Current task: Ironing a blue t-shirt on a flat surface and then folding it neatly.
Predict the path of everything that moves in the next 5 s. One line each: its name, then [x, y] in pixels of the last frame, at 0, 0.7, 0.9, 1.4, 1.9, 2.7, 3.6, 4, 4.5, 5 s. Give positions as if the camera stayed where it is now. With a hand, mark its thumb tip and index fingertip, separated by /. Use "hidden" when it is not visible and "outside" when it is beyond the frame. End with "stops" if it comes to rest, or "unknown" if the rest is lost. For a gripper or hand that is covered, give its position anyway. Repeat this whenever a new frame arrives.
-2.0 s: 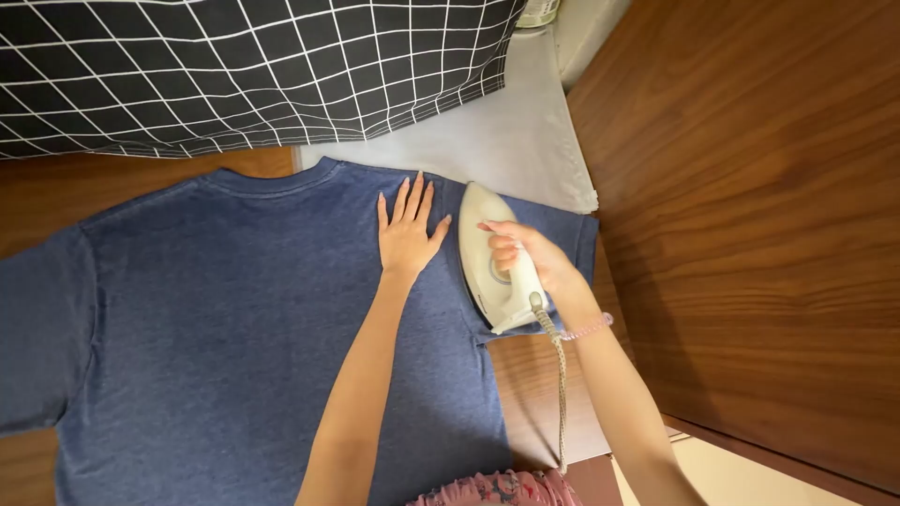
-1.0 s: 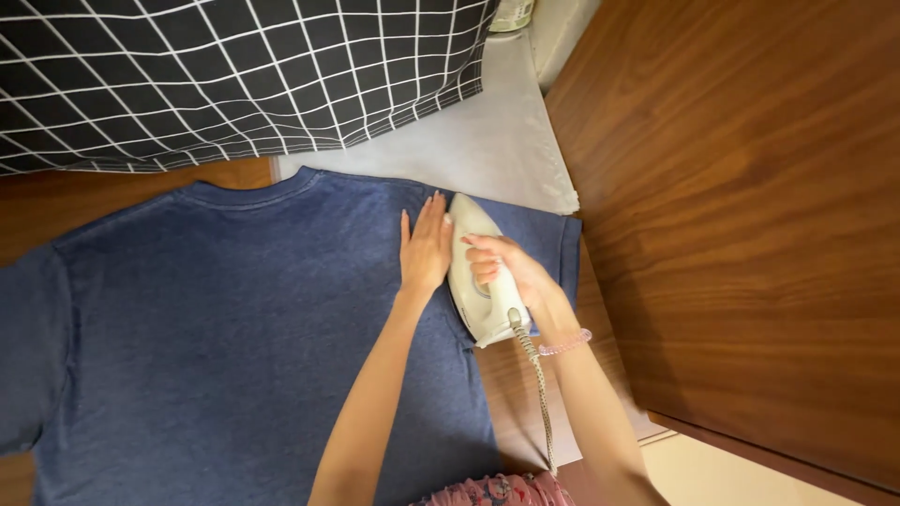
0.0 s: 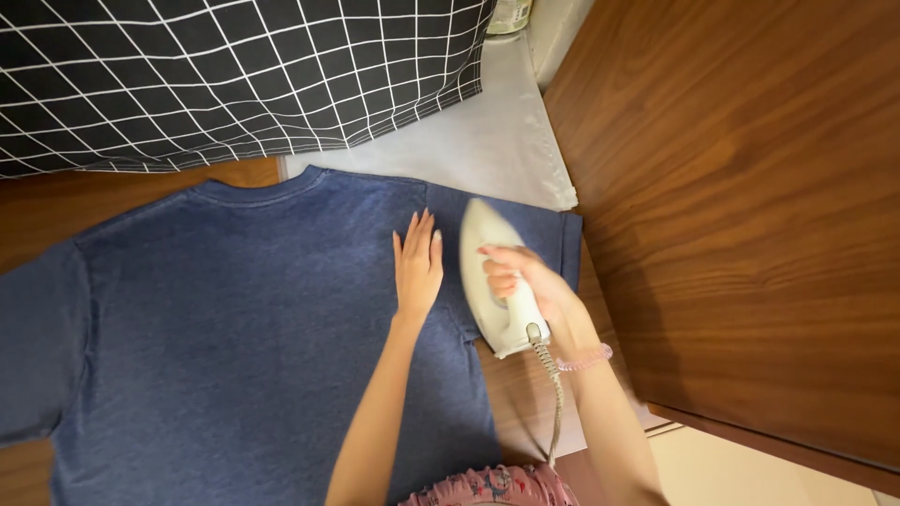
white corded iron: [498, 280] [526, 273] [539, 271] [466, 274] [469, 256] [547, 297] [576, 307] [589, 357] [523, 359] [588, 388]
left hand: [438, 236]/[433, 216] [454, 274]/[436, 246] [456, 276]/[438, 248] [419, 235]/[411, 211] [416, 200]/[408, 176] [468, 232]/[458, 206] [505, 254]/[493, 223] [503, 260]/[491, 228] [472, 325]/[461, 294] [472, 323]/[462, 305]
right hand: [489, 251]/[494, 254] [517, 248]/[521, 246] [532, 246]/[534, 243] [449, 249]/[459, 252] [456, 228]/[465, 234] [551, 261]/[559, 271] [580, 271]/[592, 281] [585, 318]/[591, 326] [506, 330]/[518, 330] [573, 346]/[584, 345]

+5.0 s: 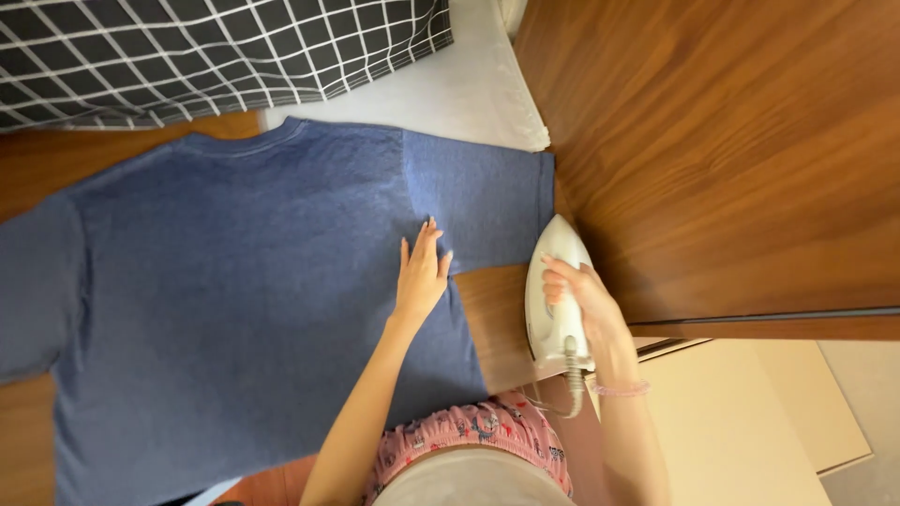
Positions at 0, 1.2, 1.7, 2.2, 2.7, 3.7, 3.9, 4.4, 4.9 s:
white corded iron: [560, 299] [384, 330] [265, 393] [241, 405] [415, 382] [346, 416] [371, 394] [166, 475] [175, 448]
left hand: [451, 254]/[441, 237] [417, 327]/[415, 321] [284, 395]/[291, 390] [284, 397]/[286, 393] [454, 379]/[451, 378] [374, 400]/[380, 406] [393, 375]/[395, 373] [164, 467]/[175, 466] [206, 434]/[207, 420]
right hand: [543, 259]/[556, 262] [447, 297]/[435, 276] [443, 295]/[434, 280] [474, 297]/[466, 275] [465, 319]/[454, 302] [411, 299]/[407, 274] [422, 293]/[414, 268] [411, 297]/[416, 268] [361, 321]/[351, 297]

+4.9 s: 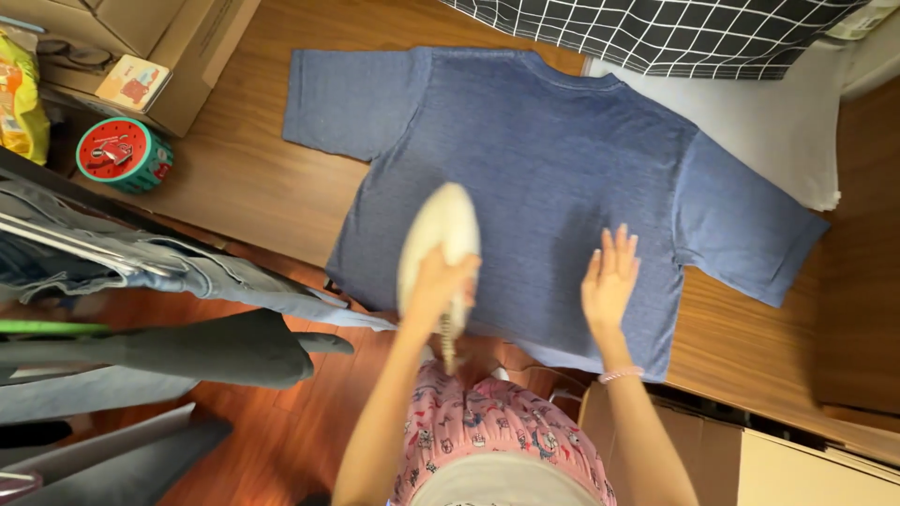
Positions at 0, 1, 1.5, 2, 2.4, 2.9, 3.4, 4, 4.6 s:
white corded iron: [439, 259] [320, 261] [512, 256] [436, 221] [385, 221] [552, 197] [430, 155] [552, 163] [446, 122]
left hand: [476, 261]/[456, 256] [332, 252]/[331, 253] [547, 251]/[540, 257] [453, 210]/[447, 218] [422, 203]/[402, 212] [590, 186]/[576, 199] [446, 133]/[440, 152] [589, 148]/[573, 164] [461, 99]/[456, 116]
right hand: [598, 255]/[605, 232] [575, 253]/[578, 234] [583, 253]/[580, 236] [555, 204]/[558, 185] [556, 206]/[559, 187] [594, 171]/[593, 154] [587, 176]/[588, 156] [605, 157]/[606, 137] [603, 156]/[610, 136]

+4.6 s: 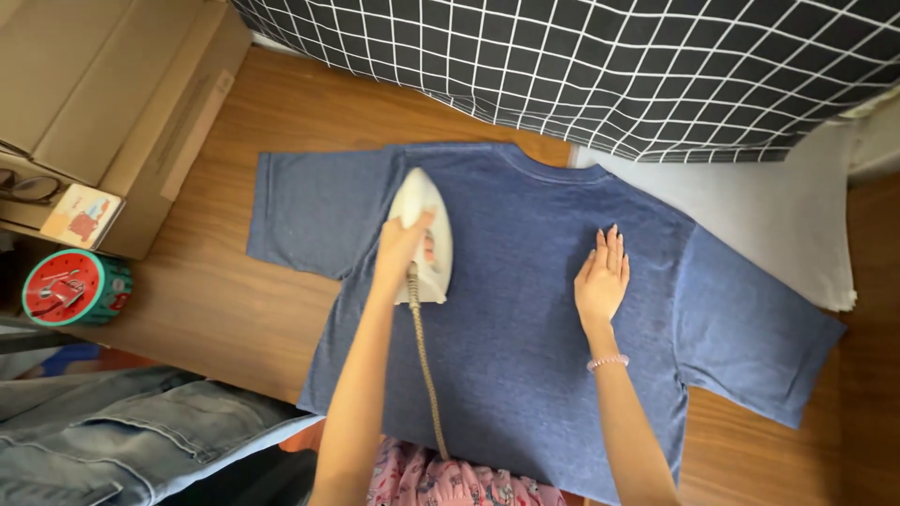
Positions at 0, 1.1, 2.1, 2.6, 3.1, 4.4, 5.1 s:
white corded iron: [419, 239] [460, 213] [502, 220] [417, 227] [503, 276] [497, 361] [333, 413]
left hand: [434, 217]/[430, 229] [487, 182]/[477, 201] [541, 188]/[528, 209] [432, 187]/[430, 212] [547, 242]/[534, 260] [541, 346]/[528, 349] [337, 387]/[341, 403]
right hand: [593, 255]/[600, 234] [557, 214]/[550, 191] [558, 213]/[550, 190] [559, 214]/[551, 190] [556, 274]/[556, 251] [564, 324]/[557, 303] [554, 325]/[546, 307]

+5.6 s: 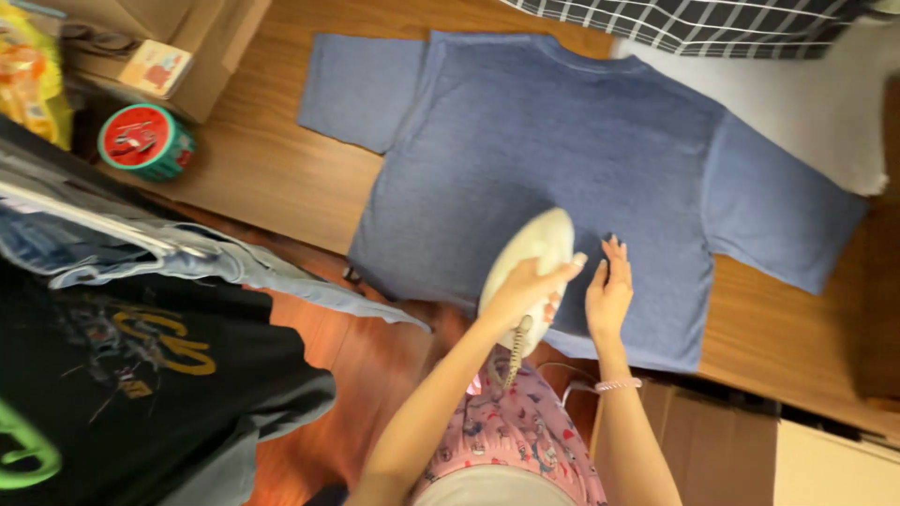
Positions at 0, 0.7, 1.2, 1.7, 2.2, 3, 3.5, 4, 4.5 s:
white corded iron: [527, 281] [363, 278] [356, 236] [344, 130] [367, 75] [319, 84] [395, 66] [329, 81] [331, 87]
left hand: [583, 263]/[560, 272] [363, 248]/[366, 266] [370, 196]/[373, 222] [376, 90]/[372, 129] [393, 47]/[385, 78] [337, 34]/[344, 72] [417, 32]/[412, 64] [340, 44]/[338, 74] [352, 43]/[338, 70]
right hand: [605, 261]/[602, 244] [597, 263]/[603, 242] [572, 219]/[591, 192] [528, 141]/[527, 124] [481, 119]/[478, 102] [479, 115]/[481, 94] [457, 73]/[460, 52] [477, 66]/[479, 45] [476, 65]/[479, 46]

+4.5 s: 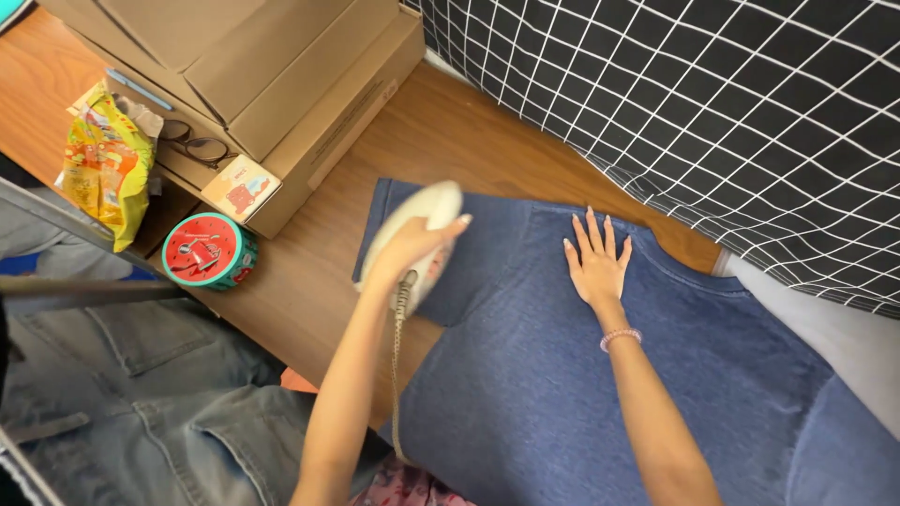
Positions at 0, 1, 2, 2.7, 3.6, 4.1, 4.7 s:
white corded iron: [412, 249] [406, 248] [484, 267] [373, 244] [459, 274] [363, 259] [485, 260]
left hand: [448, 218]/[423, 224] [430, 212]/[417, 242] [525, 234]/[509, 254] [399, 195]/[389, 222] [489, 244]/[476, 262] [384, 223]/[373, 249] [526, 240]/[510, 256]
right hand: [567, 243]/[574, 220] [567, 242]/[573, 219] [537, 263]/[541, 241] [541, 263]/[539, 241] [540, 262]/[539, 239] [541, 262]/[540, 240] [530, 238]/[540, 215]

